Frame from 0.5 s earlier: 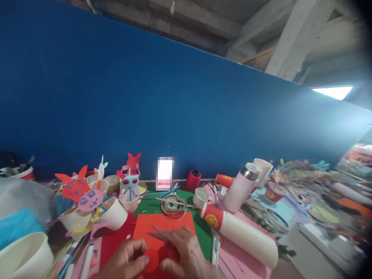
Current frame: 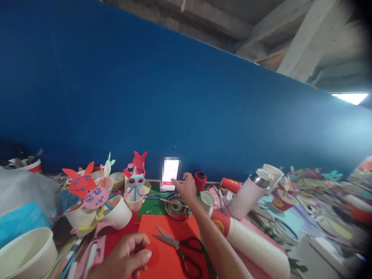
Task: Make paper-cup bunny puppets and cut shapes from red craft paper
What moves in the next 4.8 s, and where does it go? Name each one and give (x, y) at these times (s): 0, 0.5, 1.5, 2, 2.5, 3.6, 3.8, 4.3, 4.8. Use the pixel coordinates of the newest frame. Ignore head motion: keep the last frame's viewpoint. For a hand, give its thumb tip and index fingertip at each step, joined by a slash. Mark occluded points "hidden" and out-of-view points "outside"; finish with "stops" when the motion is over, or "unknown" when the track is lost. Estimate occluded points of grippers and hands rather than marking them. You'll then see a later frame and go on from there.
left hand: (153, 251)/(145, 256) (152, 249)/(145, 253) (131, 224)/(131, 238) outside outside outside outside outside outside
right hand: (175, 180)/(184, 174) (175, 185)/(181, 181) (166, 239)/(166, 251) (162, 260)/(159, 266) (167, 245)/(165, 245) (157, 272)/(156, 264) (158, 271)/(154, 263) (168, 240)/(167, 245) (167, 230)/(164, 226)

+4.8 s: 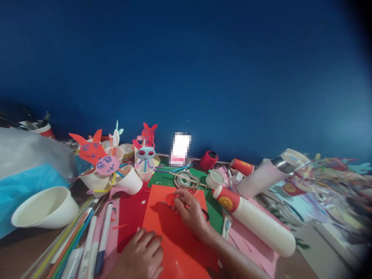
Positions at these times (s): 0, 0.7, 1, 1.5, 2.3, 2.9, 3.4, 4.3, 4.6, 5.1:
small red paper circle: hidden (159, 223) (158, 226) (158, 226) (163, 218) (159, 224) (156, 233) (157, 243) hidden hidden
small pink paper piece: hidden hidden hidden hidden hidden hidden hidden hidden (135, 237) (154, 222)
left hand: (161, 262)/(163, 257) (158, 219)/(154, 222) (157, 220)/(152, 226) (158, 223)/(153, 227) (152, 210)/(147, 217) (141, 204)/(131, 227) (131, 203)/(127, 211) (115, 254)/(119, 259) (129, 230)/(126, 237) (147, 218)/(142, 225)
right hand: (176, 201)/(173, 197) (168, 224)/(163, 217) (167, 226)/(162, 220) (168, 226)/(161, 220) (170, 217)/(165, 213) (171, 223)/(163, 217) (167, 229)/(158, 225) (165, 237)/(156, 236) (166, 229)/(160, 227) (167, 224)/(163, 222)

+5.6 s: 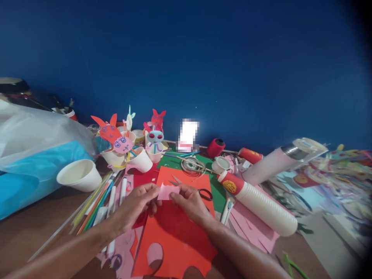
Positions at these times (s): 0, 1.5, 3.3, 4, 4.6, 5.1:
small pink paper piece: (168, 192) (164, 181) (175, 190) (176, 248) (173, 250) (172, 248)
left hand: (161, 189)/(160, 197) (158, 184)/(153, 190) (114, 158)/(108, 174) unknown
right hand: (171, 194)/(175, 200) (178, 188)/(176, 194) (181, 188)/(180, 190) (181, 234)/(177, 235) (178, 240)/(173, 240) (176, 237)/(172, 237)

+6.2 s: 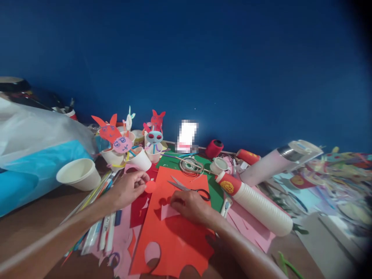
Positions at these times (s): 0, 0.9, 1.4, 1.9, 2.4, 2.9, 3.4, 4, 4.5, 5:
small pink paper piece: (169, 212) (167, 205) (165, 205) (166, 205) (166, 205) (171, 205) stops
glue stick: (92, 236) (92, 236) (92, 236) (92, 236) (91, 230) (146, 193) (167, 196) (165, 197) (167, 198) (167, 202)
left hand: (146, 184)/(148, 183) (128, 169)/(127, 172) unknown
right hand: (177, 204)/(172, 205) (173, 200)/(174, 201) (173, 199)/(175, 200) (173, 197)/(175, 200) (175, 196)/(175, 198) (179, 191)/(177, 192) (180, 190)/(177, 191) (201, 172)/(198, 173) (215, 166)/(211, 165) (207, 178)/(205, 180)

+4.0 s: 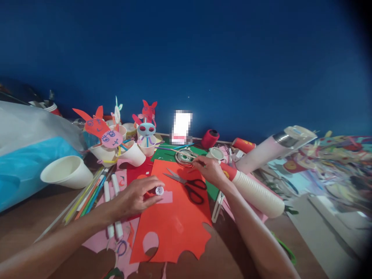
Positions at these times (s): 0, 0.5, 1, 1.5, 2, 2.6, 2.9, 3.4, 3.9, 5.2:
glue stick: (159, 191) (160, 192) (161, 195) (160, 193) (161, 193) (161, 191) (161, 192) (161, 194) (128, 164) (131, 179)
white marker pen: (115, 195) (115, 195) (115, 195) (115, 195) (115, 195) (115, 195) (115, 195) (115, 195) (115, 195) (163, 166)
dark blue marker cap: (111, 214) (111, 214) (111, 214) (111, 214) (111, 214) (111, 214) (111, 214) (111, 214) (111, 214) (163, 187)
left hand: (161, 196)/(164, 188) (162, 195)/(164, 192) (162, 199)/(163, 195) (161, 199)/(164, 194) (162, 199)/(163, 193) (161, 196)/(164, 192) (160, 196)/(163, 193) (162, 199)/(163, 197) (131, 158)/(134, 158) (145, 168)/(145, 168)
right hand: (196, 163)/(193, 164) (210, 157)/(206, 156) (202, 169)/(200, 171) (187, 174)/(186, 176) (188, 173)/(186, 175) (217, 153)/(214, 153) (216, 153)/(213, 153) (199, 159)/(195, 161) (144, 215)/(145, 214) (164, 180)/(166, 182)

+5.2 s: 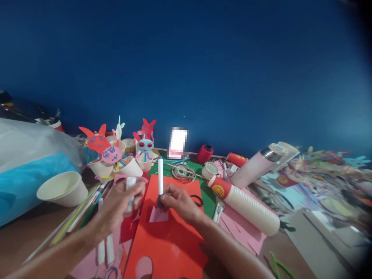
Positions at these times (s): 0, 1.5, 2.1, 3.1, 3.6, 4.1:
glue stick: (130, 194) (139, 187) (152, 201) (158, 203) stops
white marker pen: (160, 181) (190, 172) (187, 175) (207, 266) (165, 244) (162, 244)
dark blue marker cap: (160, 201) hidden hidden (129, 204) stops
left hand: (144, 182)/(143, 183) (144, 191)/(140, 189) (163, 206)/(159, 209) (165, 211)/(161, 212) stops
right hand: (162, 195)/(163, 197) (186, 170)/(183, 174) (182, 173)/(179, 179) (206, 258)/(191, 254) (171, 232)/(167, 238) (165, 234)/(167, 239)

